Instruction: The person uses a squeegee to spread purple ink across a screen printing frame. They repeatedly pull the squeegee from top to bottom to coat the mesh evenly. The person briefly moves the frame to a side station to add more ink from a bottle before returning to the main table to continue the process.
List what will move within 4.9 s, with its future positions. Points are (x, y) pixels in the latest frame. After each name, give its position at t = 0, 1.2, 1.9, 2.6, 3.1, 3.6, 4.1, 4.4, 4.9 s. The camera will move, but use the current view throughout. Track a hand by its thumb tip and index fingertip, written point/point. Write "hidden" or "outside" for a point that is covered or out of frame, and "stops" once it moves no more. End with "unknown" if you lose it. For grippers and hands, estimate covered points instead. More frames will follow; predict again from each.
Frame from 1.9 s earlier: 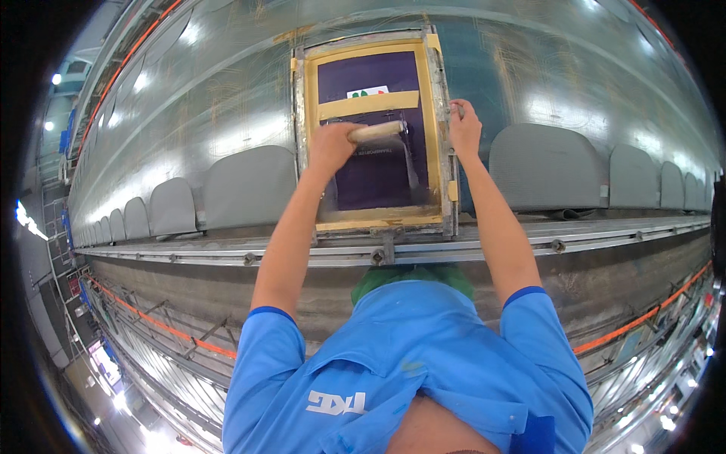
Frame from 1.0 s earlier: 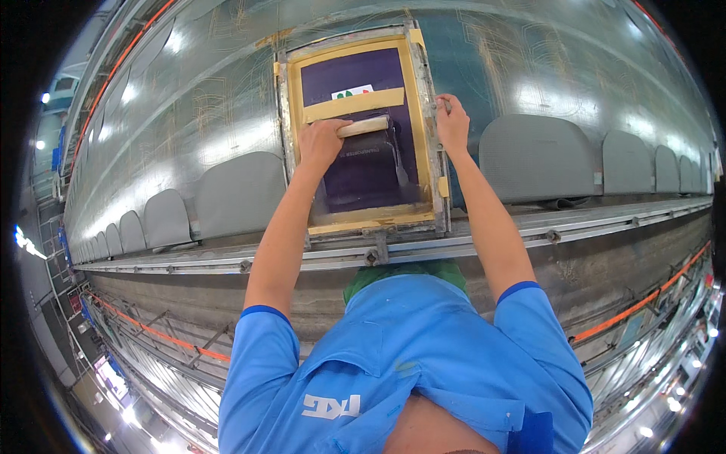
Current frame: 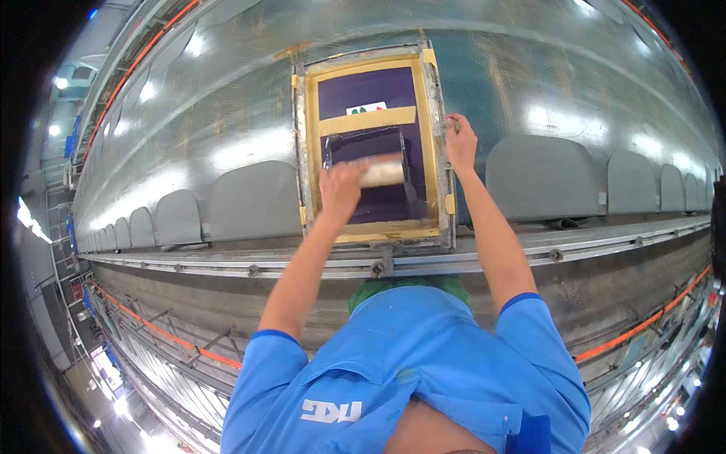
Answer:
screen printing frame with purple mesh: (372, 145) (275, 163) (264, 170) (264, 166) (264, 163) (279, 163) (198, 182) (203, 180) (206, 180)
wooden-handled squeegee: (372, 174) (282, 222) (256, 162) (260, 169) (261, 188) (274, 220) (199, 233) (201, 235) (192, 184)
left hand: (352, 177)/(367, 166) (274, 235)/(277, 214) (242, 169)/(249, 157) (241, 182)/(248, 166) (248, 195)/(255, 182) (264, 226)/(271, 210) (197, 243)/(196, 227) (197, 242)/(197, 230) (183, 191)/(190, 184)
right hand: (450, 121)/(448, 120) (337, 123)/(341, 121) (316, 132)/(324, 130) (317, 133)/(320, 131) (319, 127)/(325, 124) (334, 122)/(338, 120) (223, 150)/(229, 147) (227, 150)/(233, 147) (229, 153)/(235, 151)

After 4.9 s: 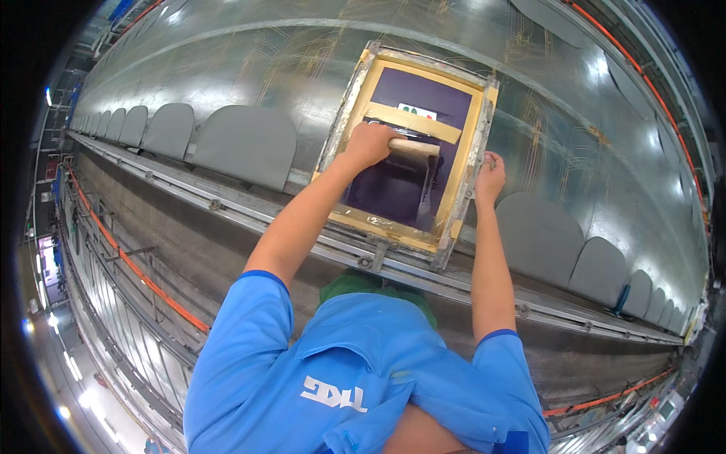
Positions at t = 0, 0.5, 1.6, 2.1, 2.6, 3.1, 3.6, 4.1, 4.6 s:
screen printing frame with purple mesh: (408, 150) (408, 150) (412, 152) (357, 123) (306, 119) (314, 117) stops
wooden-handled squeegee: (408, 148) (388, 223) (409, 189) (338, 186) (274, 187) (310, 115) (286, 168) (284, 159) (306, 127)
left hand: (384, 144)/(399, 142) (371, 221)/(386, 211) (390, 187)/(408, 178) (319, 194)/(334, 176) (258, 191)/(271, 177) (296, 117)/(307, 110) (274, 171)/(286, 158) (272, 155)/(286, 148) (289, 126)/(302, 121)
right hand: (489, 156)/(487, 155) (490, 156)/(488, 155) (496, 156)/(494, 155) (442, 117)/(444, 117) (376, 111)/(380, 109) (385, 112)/(389, 113) stops

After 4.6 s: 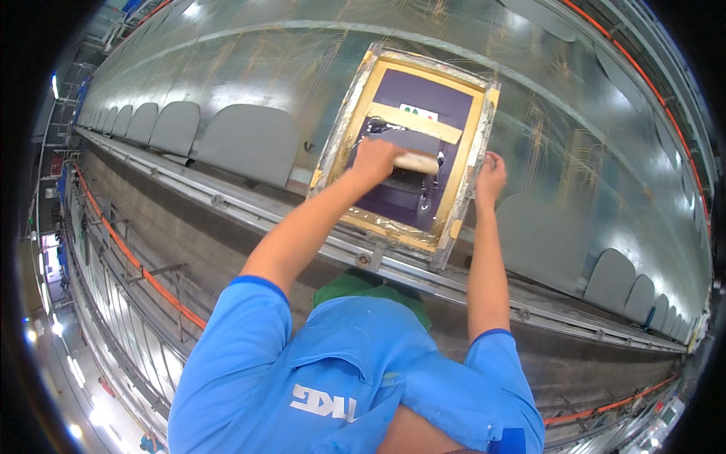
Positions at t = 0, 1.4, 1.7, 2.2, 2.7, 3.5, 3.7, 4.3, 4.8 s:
screen printing frame with purple mesh: (406, 150) (297, 115) (294, 120) (292, 122) (294, 124) (312, 126) (311, 123) (310, 133) (312, 136)
wooden-handled squeegee: (407, 161) (272, 156) (284, 121) (269, 159) (275, 168) (280, 188) (292, 184) (283, 207) (303, 147)
left hand: (387, 158)/(402, 153) (258, 157)/(272, 146) (267, 123)/(282, 115) (256, 162)/(269, 152) (259, 170)/(273, 161) (265, 197)/(277, 179) (276, 192)/(288, 175) (269, 210)/(282, 201) (285, 148)/(299, 140)
right hand: (488, 157)/(488, 156) (366, 108)/(370, 107) (364, 112)/(368, 112) (363, 114)/(366, 114) (368, 117)/(372, 117) (388, 113)/(390, 113) (385, 119)/(387, 117) (385, 132)/(387, 130) (385, 136)/(387, 135)

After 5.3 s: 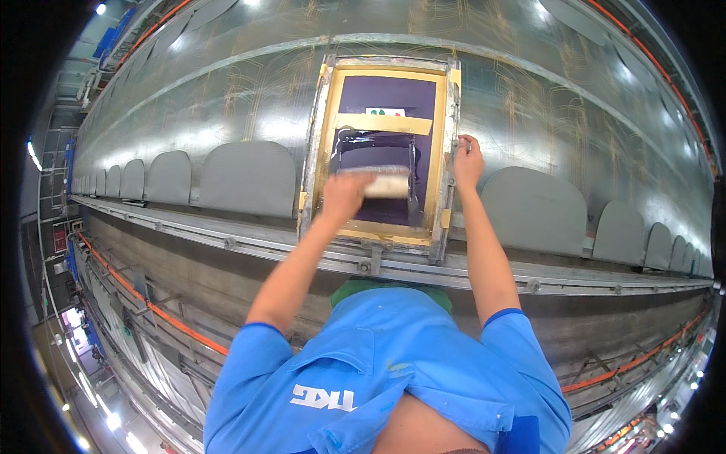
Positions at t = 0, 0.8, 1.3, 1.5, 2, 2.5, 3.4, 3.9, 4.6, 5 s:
screen printing frame with purple mesh: (381, 152) (387, 151) (388, 138) (333, 131) (282, 144) (280, 139) (279, 142) (286, 140) (221, 141) (212, 143)
wooden-handled squeegee: (375, 184) (386, 135) (379, 204) (324, 194) (259, 217) (270, 146) (268, 183) (277, 164) (213, 191) (202, 204)
left hand: (361, 188)/(374, 178) (366, 140)/(380, 132) (361, 214)/(376, 194) (308, 206)/(318, 184) (249, 216)/(258, 205) (256, 148)/(268, 141) (254, 180)/(266, 174) (260, 165)/(275, 156) (203, 200)/(209, 185) (190, 211)/(199, 197)
right hand: (462, 140)/(461, 138) (466, 137)/(466, 136) (472, 112)/(472, 111) (412, 105)/(413, 104) (347, 118)/(351, 116) (345, 116)/(349, 115) (347, 119)/(350, 119) (355, 114)/(358, 113) (266, 114)/(270, 112) (255, 119)/(260, 117)

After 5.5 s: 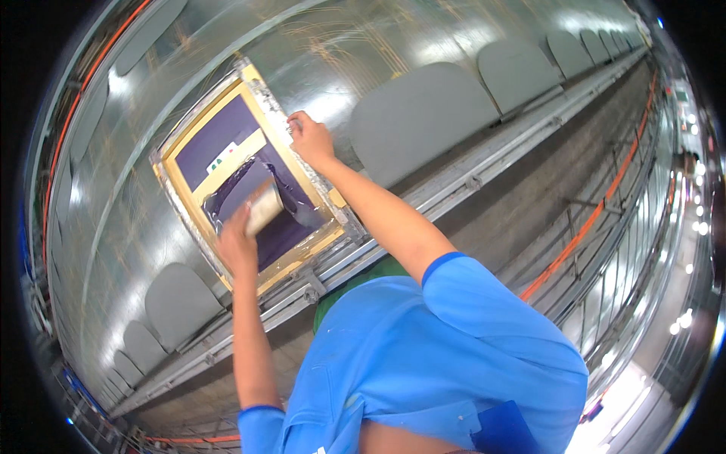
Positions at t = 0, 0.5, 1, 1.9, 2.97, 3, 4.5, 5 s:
screen printing frame with purple mesh: (252, 184) (254, 184) (258, 183) (258, 180) (170, 265) (171, 261) (185, 233) (186, 235)
wooden-handled squeegee: (256, 212) (233, 204) (285, 256) (249, 185) (206, 321) (207, 320) (189, 339) (195, 332)
left hand: (242, 232)/(248, 207) (227, 229)/(223, 210) (274, 277)/(278, 255) (235, 208)/(238, 185) (205, 340)/(198, 318) (204, 341)/(198, 319) (186, 347)/(186, 325) (193, 342)/(191, 320)
right hand: (292, 123)/(292, 121) (292, 122)/(291, 121) (295, 120)/(293, 119) (301, 115)/(300, 113) (189, 224)/(190, 215) (189, 226)/(190, 216) (179, 257)/(186, 216) (189, 236)/(189, 211)

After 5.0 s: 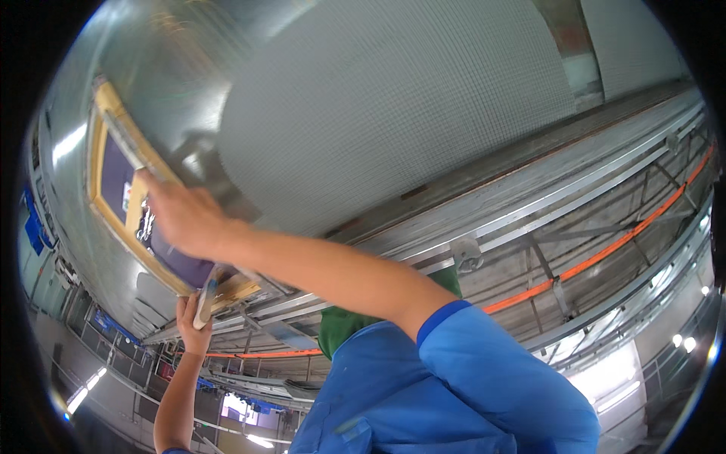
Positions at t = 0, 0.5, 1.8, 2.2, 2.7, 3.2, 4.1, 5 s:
screen printing frame with purple mesh: (153, 210) (164, 219) (173, 180) (178, 190) (181, 192) (179, 191) (189, 173) (183, 184)
wooden-handled squeegee: (204, 304) (219, 276) (202, 246) (227, 275) (220, 251) (166, 207) (230, 260) (245, 271)
left hand: (205, 315)/(196, 291) (224, 295)/(208, 279) (203, 258)/(193, 241) (227, 284)/(218, 270) (218, 263)/(213, 247) (165, 224)/(159, 204) (232, 273)/(221, 256) (245, 280)/(234, 267)
right hand: (157, 210)/(150, 168) (188, 143)/(180, 123) (185, 97)/(191, 85) (181, 105)/(188, 94) (189, 105)/(192, 96) (185, 105)/(193, 94) (187, 85)/(194, 78) (196, 104)/(200, 93)

